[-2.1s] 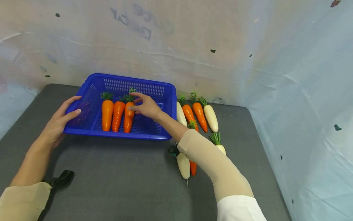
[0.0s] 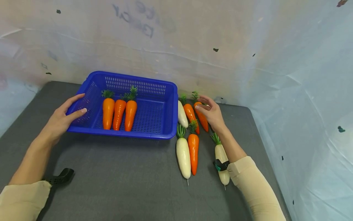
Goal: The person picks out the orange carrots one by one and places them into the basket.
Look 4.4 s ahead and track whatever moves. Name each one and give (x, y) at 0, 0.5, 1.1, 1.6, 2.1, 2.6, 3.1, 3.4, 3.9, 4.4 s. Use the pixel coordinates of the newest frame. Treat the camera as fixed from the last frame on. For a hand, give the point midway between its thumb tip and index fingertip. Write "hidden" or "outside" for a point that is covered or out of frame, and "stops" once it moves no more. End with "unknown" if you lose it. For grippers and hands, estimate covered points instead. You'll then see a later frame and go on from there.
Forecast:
orange carrot: (201, 115) (201, 115) (199, 117) (199, 116) (200, 114) (202, 114) (205, 112) (205, 110) (200, 106) (190, 100)
right hand: (196, 101) (199, 105) (198, 109) (196, 109) (197, 108) (200, 108) (203, 105) (202, 102) (198, 98) (186, 94)

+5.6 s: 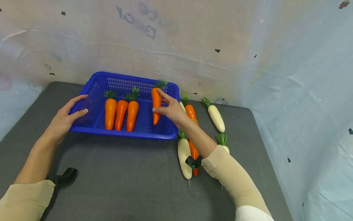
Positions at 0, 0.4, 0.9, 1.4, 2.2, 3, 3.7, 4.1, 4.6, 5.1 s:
orange carrot: (157, 104) (149, 108) (145, 112) (143, 114) (139, 115) stops
right hand: (152, 99) (144, 103) (139, 107) (138, 110) (138, 109) (140, 99) (159, 95) (172, 96) (183, 100) (190, 104)

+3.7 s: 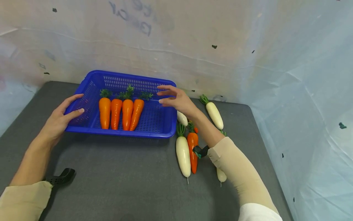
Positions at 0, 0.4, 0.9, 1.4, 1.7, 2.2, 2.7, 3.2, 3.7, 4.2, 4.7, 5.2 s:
orange carrot: (195, 129) (195, 129) (195, 129) (195, 129) (195, 129) (189, 113) (190, 113) (190, 112) (194, 112) (195, 110) (193, 106) (182, 103)
right hand: (156, 94) (169, 94) (181, 98) (188, 102) (188, 105) (188, 108) (187, 108) (186, 107) (190, 105) (193, 102) (191, 97) (180, 94)

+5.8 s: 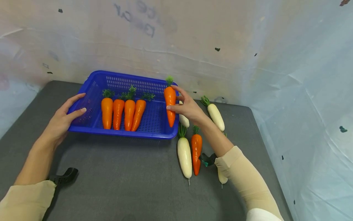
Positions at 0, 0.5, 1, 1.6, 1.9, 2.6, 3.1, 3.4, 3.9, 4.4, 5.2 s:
orange carrot: (170, 104) (158, 105) (151, 108) (149, 110) (148, 114) stops
right hand: (167, 96) (154, 97) (147, 100) (144, 103) (143, 106) (145, 107) (145, 104) (144, 104) (149, 103) (165, 105) (188, 116)

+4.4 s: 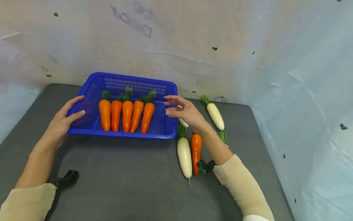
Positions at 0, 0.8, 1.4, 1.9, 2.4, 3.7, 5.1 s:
orange carrot: (196, 152) (196, 152) (196, 152) (196, 152) (196, 152) (197, 148) (195, 130)
right hand: (163, 105) (187, 117) (197, 129) (199, 137) (195, 142) (194, 140) (191, 119)

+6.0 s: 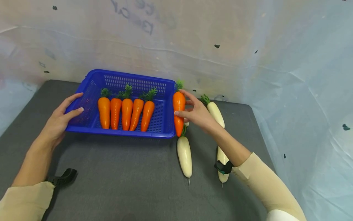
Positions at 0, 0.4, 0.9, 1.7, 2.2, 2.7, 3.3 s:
orange carrot: (179, 112) (171, 107) (162, 105) (155, 107) (154, 109) (159, 115) (160, 115)
right hand: (174, 101) (166, 97) (158, 95) (153, 101) (152, 102) (155, 99) (156, 90)

